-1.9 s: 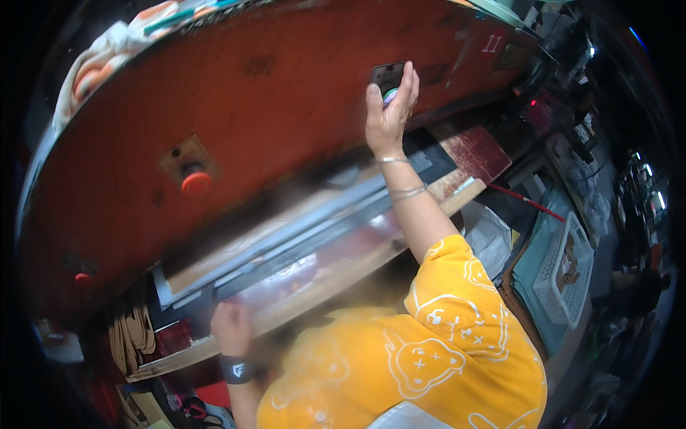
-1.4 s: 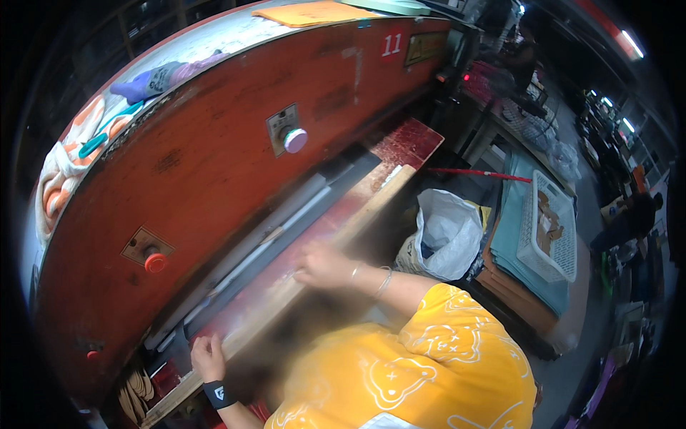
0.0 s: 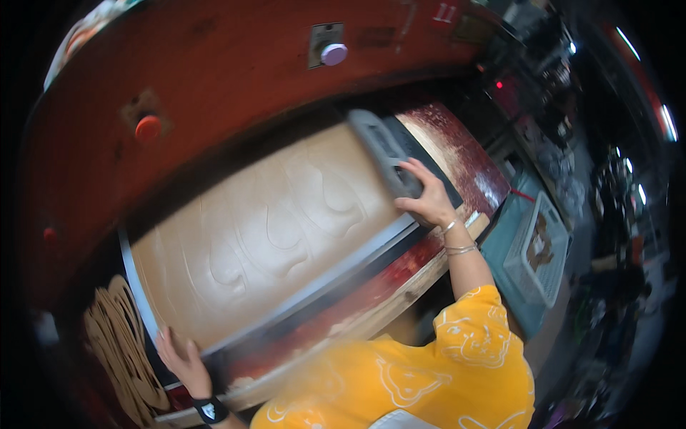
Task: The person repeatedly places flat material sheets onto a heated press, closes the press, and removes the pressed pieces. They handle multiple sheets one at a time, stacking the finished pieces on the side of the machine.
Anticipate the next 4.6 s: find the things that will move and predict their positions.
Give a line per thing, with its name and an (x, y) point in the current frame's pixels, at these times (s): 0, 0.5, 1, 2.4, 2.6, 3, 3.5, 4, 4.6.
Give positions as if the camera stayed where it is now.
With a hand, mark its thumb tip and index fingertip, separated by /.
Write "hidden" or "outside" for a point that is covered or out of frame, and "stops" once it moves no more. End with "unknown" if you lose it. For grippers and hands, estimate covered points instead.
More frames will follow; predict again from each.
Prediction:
grey sole-shaped cutting die: (384, 153) (420, 169) stops
large tan leather sheet: (268, 236) (282, 241) (331, 234) (294, 276) (273, 265) (273, 285) (294, 303) (279, 286) (255, 275)
bunch of tan sole-shaped cutouts: hidden hidden hidden (192, 158) (160, 160) (224, 191) (202, 262) (172, 238) (197, 332)
left hand: (188, 343)/(164, 327) (149, 325)/(135, 309) (309, 287)/(303, 260) (146, 148)/(155, 134) (103, 144)/(96, 107) (168, 147)/(174, 130) (171, 305)/(168, 281) (157, 259)/(148, 231) (223, 368)/(220, 344)
right hand: (399, 205)/(401, 165) (393, 175)/(402, 175) (391, 250)/(374, 242) (355, 278)/(341, 278) (359, 274)/(339, 275) (306, 298)/(296, 313) (310, 330)/(288, 329) (305, 335)/(288, 330) (259, 374)/(253, 366)

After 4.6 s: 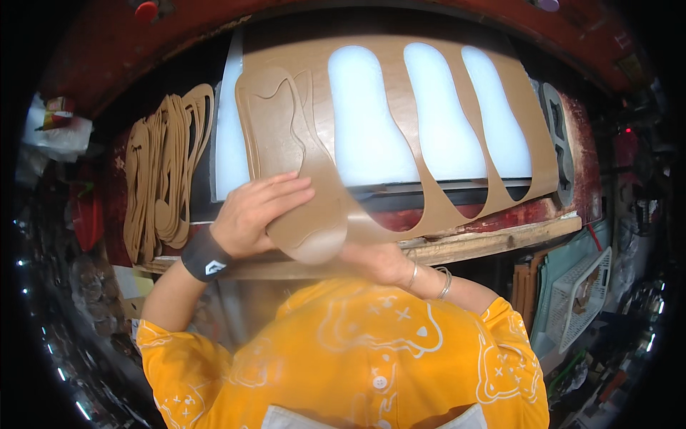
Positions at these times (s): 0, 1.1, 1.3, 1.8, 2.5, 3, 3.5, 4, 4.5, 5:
large tan leather sheet: (402, 134) (448, 133) stops
bunch of tan sole-shaped cutouts: (292, 166) outside (417, 24) (425, 108) (431, 107) (479, 128) (535, 88) (544, 112) (587, 149) (512, 38)
bunch of small tan leather offcuts: hidden hidden hidden hidden hidden hidden hidden hidden (587, 179) (611, 273)
left hand: (296, 221)/(314, 191) outside (331, 3)/outside (336, 113)/(341, 85) (349, 108)/(358, 74) (432, 86)/(448, 86) (505, 81)/(493, 28) (505, 61)/(513, 49) (575, 154)/(573, 134) (495, 2)/(519, 6)
right hand: (334, 246)/(323, 236) (452, 157)/(478, 76) (505, 138)/(504, 109) (494, 131)/(504, 112) (486, 131)/(496, 98) (547, 152)/(504, 99) (535, 106)/(511, 77) (581, 167)/(529, 126) (564, 179)/(558, 140) (614, 294)/(609, 277)

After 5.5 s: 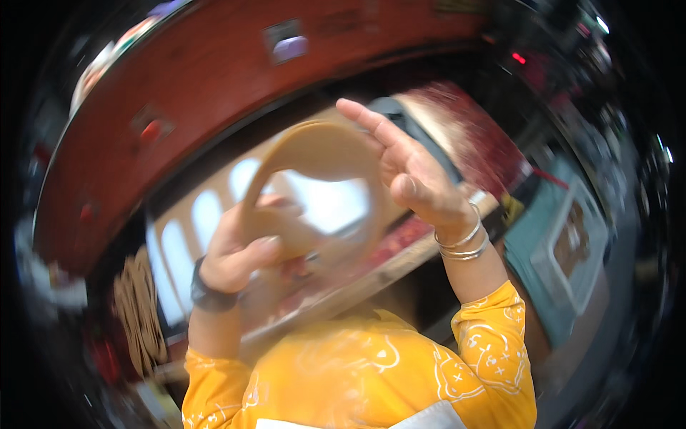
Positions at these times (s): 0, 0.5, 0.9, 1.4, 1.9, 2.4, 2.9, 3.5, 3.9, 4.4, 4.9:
grey sole-shaped cutting die: (407, 123) (407, 123) (407, 123) (407, 123) (407, 123) (407, 123) (393, 125) (230, 178) (153, 211) (161, 215) (170, 226)
large tan leather sheet: (247, 220) (247, 220) (247, 220) (292, 194) (259, 229) (280, 217) (280, 215) (262, 213) (288, 191) (304, 197) (301, 225)
red sliding press table with wooden edge: (327, 284) (327, 284) (327, 284) (327, 284) (327, 284) (327, 284) (327, 284) (327, 284) (327, 284) (327, 284) (220, 306)
bunch of tan sole-shaped cutouts: (311, 193) (90, 236) (83, 287) (121, 291) hidden hidden hidden hidden hidden hidden hidden
left hand: (265, 246)/(276, 199) (143, 306)/(133, 295) (100, 324)/(95, 317) (148, 326)/(141, 318) (158, 319)/(149, 302) (156, 293)/(154, 284) (167, 290)/(160, 275) (174, 270)/(170, 261) (176, 268)/(170, 260) (176, 269)/(169, 261) (194, 305)/(189, 295)
right hand: (406, 189)/(350, 118) (56, 182)/(61, 173) (73, 238)/(77, 217) (395, 149)/(406, 132) (435, 176)/(446, 187) (396, 187)/(400, 172) (402, 162)/(406, 122) (247, 209)/(249, 169) (170, 238)/(162, 210) (174, 242)/(166, 215) (242, 211)/(242, 182)

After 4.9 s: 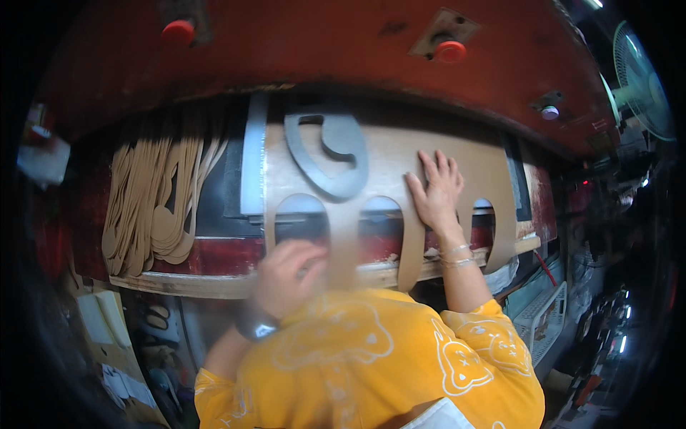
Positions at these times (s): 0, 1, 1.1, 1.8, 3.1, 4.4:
grey sole-shaped cutting die: (327, 145) hidden hidden (325, 156) (386, 161) (386, 161)
red sliding press table with wooden edge: (348, 268) (341, 213) (340, 213) (352, 250) (342, 249) (334, 239)
left hand: (320, 260)/(319, 246) (309, 248)/(309, 234) (309, 247)/(310, 234) (322, 250)/(322, 244) (317, 251)/(317, 243) (312, 243)/(314, 226)
right hand: (405, 176)/(419, 150) (415, 266)/(420, 245) (416, 266)/(421, 244) (335, 191)/(348, 130) (555, 109)/(575, 122) (405, 187)/(412, 158)

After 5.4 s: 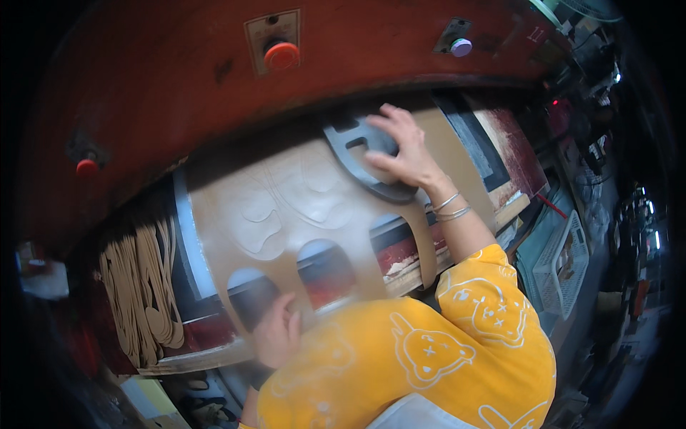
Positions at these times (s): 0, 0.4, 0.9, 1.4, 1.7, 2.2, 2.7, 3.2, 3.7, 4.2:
grey sole-shaped cutting die: (367, 156) (383, 183) (373, 173) (363, 164) (358, 159) (378, 133) (512, 223) stops
red sliding press table with wooden edge: (332, 298) (350, 282) (371, 265) (379, 269) (358, 274) (366, 272) (367, 275) (373, 276) (379, 277) (398, 309)
left hand: (294, 314)/(291, 298) (281, 310)/(276, 296) (267, 302)/(253, 286) (268, 299)/(251, 282) (273, 299)/(258, 280) (271, 301)/(254, 278) (272, 305)/(256, 284) (268, 308)/(255, 294) (265, 303)/(253, 288) (303, 341)/(289, 328)
right hand: (376, 157)/(379, 119) (484, 68)/(517, 66) (405, 254)/(408, 239) (411, 261)/(415, 246) (372, 187)/(378, 142) (393, 160)/(384, 122) (440, 103)/(466, 81) (491, 151)/(509, 139) (464, 214)/(469, 193) (473, 224)/(481, 201)

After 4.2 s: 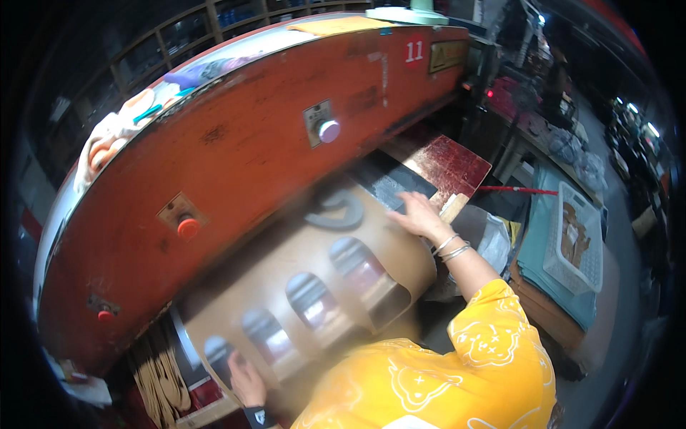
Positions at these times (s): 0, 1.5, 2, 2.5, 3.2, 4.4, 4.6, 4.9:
large tan leather sheet: (300, 268) (312, 306) (310, 317) (326, 329) (315, 312) (324, 311) (325, 305) (333, 302)
red sliding press table with wooden edge: (327, 324) (369, 354) stops
bunch of tan sole-shaped cutouts: hidden hidden hidden (268, 233) (317, 330) (172, 318) (204, 354) (245, 389)
left hand: (249, 363)/(236, 351) (212, 425)/(205, 416) (414, 334)/(401, 307) (228, 223)/(232, 211) (342, 338)/(334, 319) (88, 290)/(88, 270) (72, 348)/(63, 326) outside/(284, 414)
right hand: (384, 223)/(395, 202) (451, 273)/(456, 273) (441, 283)/(423, 287) (450, 280)/(444, 275) (402, 331)/(411, 330) (356, 357)/(356, 346) (324, 401)/(329, 393) (289, 391)/(303, 400)

